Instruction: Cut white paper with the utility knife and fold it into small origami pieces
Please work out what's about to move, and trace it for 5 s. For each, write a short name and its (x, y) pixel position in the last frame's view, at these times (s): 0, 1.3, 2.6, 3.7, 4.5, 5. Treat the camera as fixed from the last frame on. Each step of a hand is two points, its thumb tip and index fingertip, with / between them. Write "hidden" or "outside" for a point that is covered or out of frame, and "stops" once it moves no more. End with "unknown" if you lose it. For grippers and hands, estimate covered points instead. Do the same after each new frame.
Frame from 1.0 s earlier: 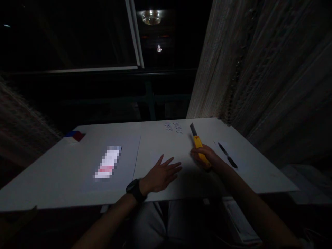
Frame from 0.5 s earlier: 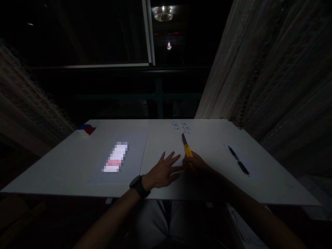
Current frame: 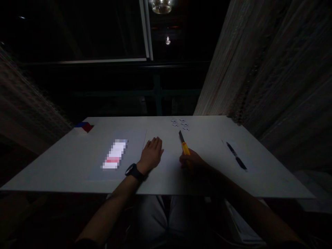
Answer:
yellow utility knife: (186, 150) (211, 164) (214, 166) (216, 167) (218, 166) (223, 166)
folded white paper: (162, 164) hidden hidden (176, 169) stops
right hand: (179, 158)/(184, 154) (207, 170)/(191, 165) (209, 171)/(194, 165) (210, 172)/(196, 166) (212, 170)/(198, 166) (217, 170)/(201, 165)

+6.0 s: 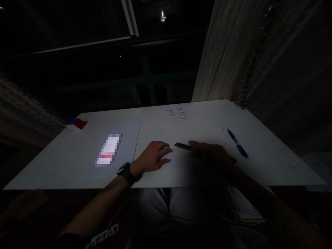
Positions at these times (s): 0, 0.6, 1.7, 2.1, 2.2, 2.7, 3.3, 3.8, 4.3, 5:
yellow utility knife: (205, 151) (183, 142) (182, 139) (182, 141) (182, 141) (181, 141) (183, 141) (184, 141) (197, 140) (203, 143)
left hand: (171, 162)/(173, 152) (170, 149)/(167, 150) (166, 144)/(163, 150) (167, 145)/(163, 151) (166, 145)/(164, 151) (167, 145)/(165, 151) (167, 142)/(165, 148) (168, 145)/(168, 142) (169, 167)/(173, 155) (175, 159)/(178, 148)
right hand: (194, 154)/(190, 145) (172, 146)/(175, 145) (173, 143)/(171, 145) (173, 146)/(172, 147) (173, 146)/(172, 148) (173, 146)/(172, 149) (173, 144)/(178, 148) (177, 144)/(179, 142) (191, 146)/(184, 143) (195, 151)/(187, 152)

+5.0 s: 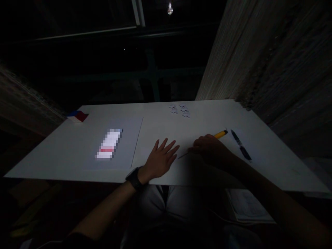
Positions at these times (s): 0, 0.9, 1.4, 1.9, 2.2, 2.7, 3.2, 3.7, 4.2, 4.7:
yellow utility knife: (205, 142) (193, 168) (200, 165) (199, 166) (213, 152) (205, 155) stops
left hand: (176, 157)/(180, 147) (169, 151)/(176, 143) (169, 152)/(175, 145) (167, 152)/(172, 143) (171, 156)/(177, 147) (170, 159)/(178, 150) unknown
right hand: (197, 151)/(189, 151) (185, 173)/(169, 164) (192, 169)/(177, 158) (191, 170)/(177, 161) (201, 156)/(191, 144) (193, 161)/(181, 154) (192, 160)/(182, 154) (191, 159)/(180, 154) (194, 157)/(182, 153) (194, 158)/(183, 154)

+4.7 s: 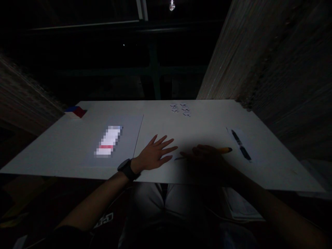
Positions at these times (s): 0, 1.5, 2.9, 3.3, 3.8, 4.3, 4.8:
yellow utility knife: (205, 154) (202, 154) (203, 153) (206, 153) (210, 154) (192, 151) (186, 144)
folded white paper: (164, 158) hidden (164, 158) (164, 158) (164, 158) (165, 153) (164, 150)
right hand: (195, 157)/(183, 153) (192, 157)/(178, 151) (194, 158)/(182, 154) (196, 157)/(183, 154) (197, 158)/(191, 146) (182, 155)/(178, 150) (176, 156)/(169, 147)

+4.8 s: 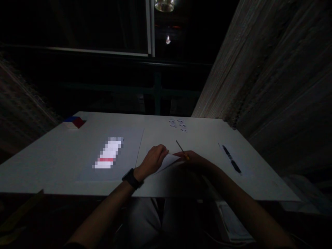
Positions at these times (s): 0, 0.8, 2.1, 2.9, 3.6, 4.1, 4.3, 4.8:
yellow utility knife: (187, 157) (193, 152) (214, 200) (178, 145) (178, 138) (179, 140) (178, 142) (175, 147)
folded white paper: (167, 163) (170, 161) (158, 154) (163, 156) (159, 155) stops
left hand: (168, 152)/(167, 154) (175, 148)/(170, 154) (164, 139)/(162, 145) (169, 145)/(168, 148) (166, 141)/(166, 144) (166, 139)/(165, 143) (167, 140)/(165, 144) (162, 136)/(162, 140)
right hand: (179, 169)/(171, 160) (179, 151)/(185, 153) (205, 197)/(203, 196) (167, 143)/(172, 145) (168, 139)/(169, 144) (169, 140)/(170, 145) (166, 144)/(169, 144) (164, 152)/(167, 148)

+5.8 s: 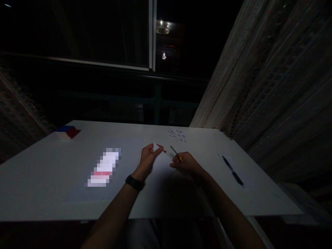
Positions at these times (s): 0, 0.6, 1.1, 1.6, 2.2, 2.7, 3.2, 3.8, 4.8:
yellow utility knife: (182, 160) (193, 162) (244, 165) (242, 166) (237, 172) stops
folded white paper: (161, 167) (163, 166) (159, 166) (160, 168) (160, 169) (166, 164) (164, 165) (167, 157) (175, 144)
left hand: (164, 148)/(162, 148) (157, 143)/(158, 146) (156, 142)/(158, 144) (158, 143)/(160, 146) (159, 144)/(162, 145) (154, 141)/(158, 143) (156, 144)/(157, 148) (154, 142)/(156, 147) (165, 150)/(163, 149)
right hand: (171, 166)/(174, 164) (178, 166)/(180, 162) (230, 157)/(238, 157) (229, 158)/(235, 159) (185, 156)/(185, 153) (168, 164)/(172, 167) (171, 157)/(173, 163) (177, 149)/(174, 155) (181, 145)/(181, 150)

